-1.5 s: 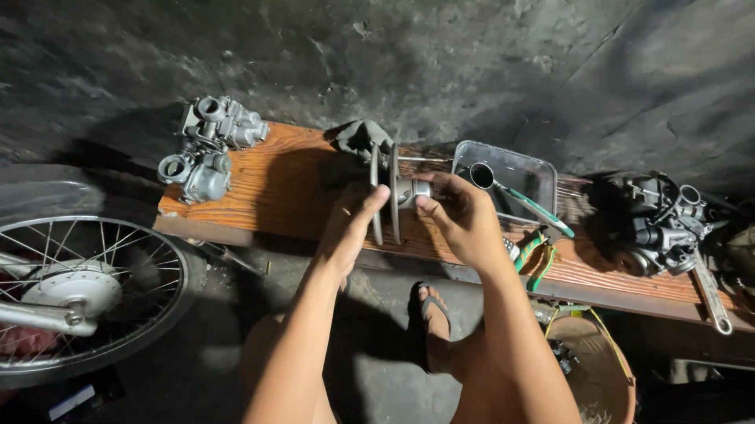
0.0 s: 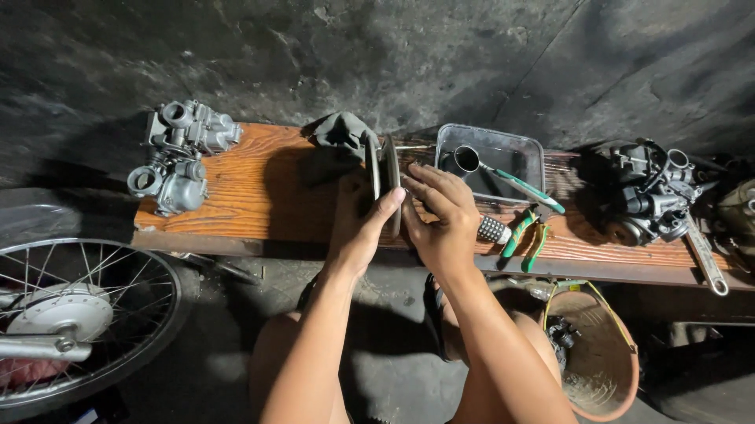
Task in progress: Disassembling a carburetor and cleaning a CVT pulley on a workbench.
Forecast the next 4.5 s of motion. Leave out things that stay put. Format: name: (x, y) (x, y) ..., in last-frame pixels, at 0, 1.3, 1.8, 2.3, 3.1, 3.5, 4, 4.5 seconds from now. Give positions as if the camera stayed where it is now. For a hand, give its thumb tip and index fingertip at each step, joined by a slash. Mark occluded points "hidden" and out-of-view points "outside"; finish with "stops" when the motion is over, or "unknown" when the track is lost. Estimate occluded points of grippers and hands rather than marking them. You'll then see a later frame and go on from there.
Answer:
silver pulley half with long shaft: (374, 174) (375, 177) (373, 192) (369, 190) (366, 184) stops
left hand: (409, 185)/(381, 182) (399, 184)/(378, 188) (407, 242)/(376, 196) (409, 240)/(384, 204) (411, 204)/(380, 181) (407, 206)/(384, 193) (415, 200)/(384, 182) (410, 211)/(382, 187)
right hand: (401, 191)/(402, 181) (446, 198)/(443, 184) (415, 198)/(414, 186) (415, 209)/(412, 185) (395, 189)/(398, 181) (401, 183)/(405, 177) (432, 236)/(431, 228) (434, 234)/(430, 223)

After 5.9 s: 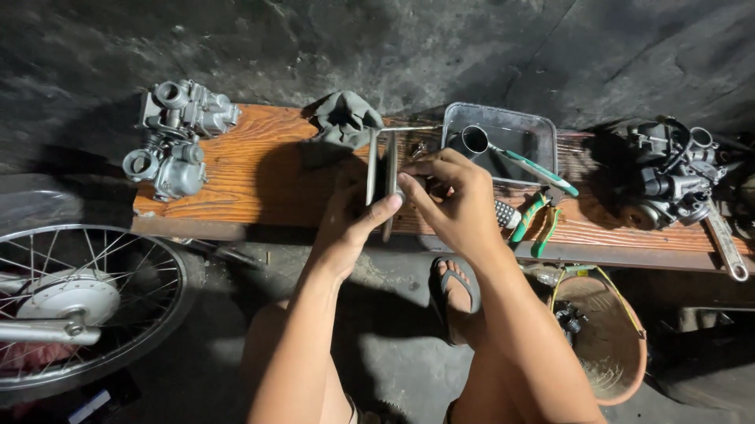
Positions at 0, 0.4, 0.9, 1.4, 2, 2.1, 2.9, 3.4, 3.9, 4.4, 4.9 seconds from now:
silver pulley half with long shaft: (372, 172) (372, 171) (375, 161) (374, 162) (373, 166) (372, 167) (374, 171) (375, 157) (359, 199) (376, 229) (384, 247)
metal pulley half with slotted hub: (392, 183) (395, 183) (397, 175) (395, 179) (394, 180) (394, 180) (397, 181) (396, 166) (391, 208) (411, 239) (444, 246)
left hand: (404, 194)/(388, 191) (406, 190)/(392, 203) (406, 177)/(385, 173) (391, 175)/(375, 173) (385, 180)/(371, 173) (384, 187)/(368, 173) (387, 215)/(364, 134) (384, 202)/(383, 143) (359, 225)/(376, 217) (399, 268)/(405, 234) (421, 310)/(408, 234)
right hand: (399, 179)/(403, 173) (422, 170)/(424, 169) (445, 219)/(446, 207) (447, 225)/(446, 212) (461, 218)/(458, 206) (474, 218)/(468, 209) (474, 210)/(470, 202) (467, 209)/(467, 201) (400, 284)/(458, 161) (385, 322)/(452, 177) (455, 285)/(461, 176)

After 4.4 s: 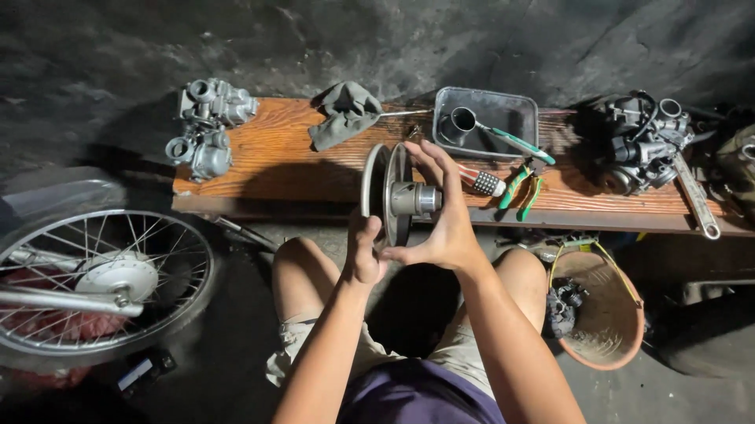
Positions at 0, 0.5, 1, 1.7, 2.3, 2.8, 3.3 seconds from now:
silver pulley half with long shaft: (374, 192) (377, 199) (308, 188) (284, 209) (289, 226) (290, 228) (329, 206)
metal pulley half with slotted hub: (401, 197) (427, 198) (470, 176) (397, 121) (366, 102) (363, 98) (360, 109)
left hand: (393, 222)/(399, 197) (407, 246)/(397, 190) (264, 196)/(287, 156) (222, 225)/(281, 167) (215, 240)/(304, 177) (221, 239)/(302, 182) (286, 208)/(312, 178)
right hand: (381, 260)/(429, 141) (433, 225)/(441, 144) (463, 207)/(504, 127) (358, 164)/(432, 69) (347, 143)/(374, 68) (346, 138)/(377, 65) (399, 119)/(399, 99)

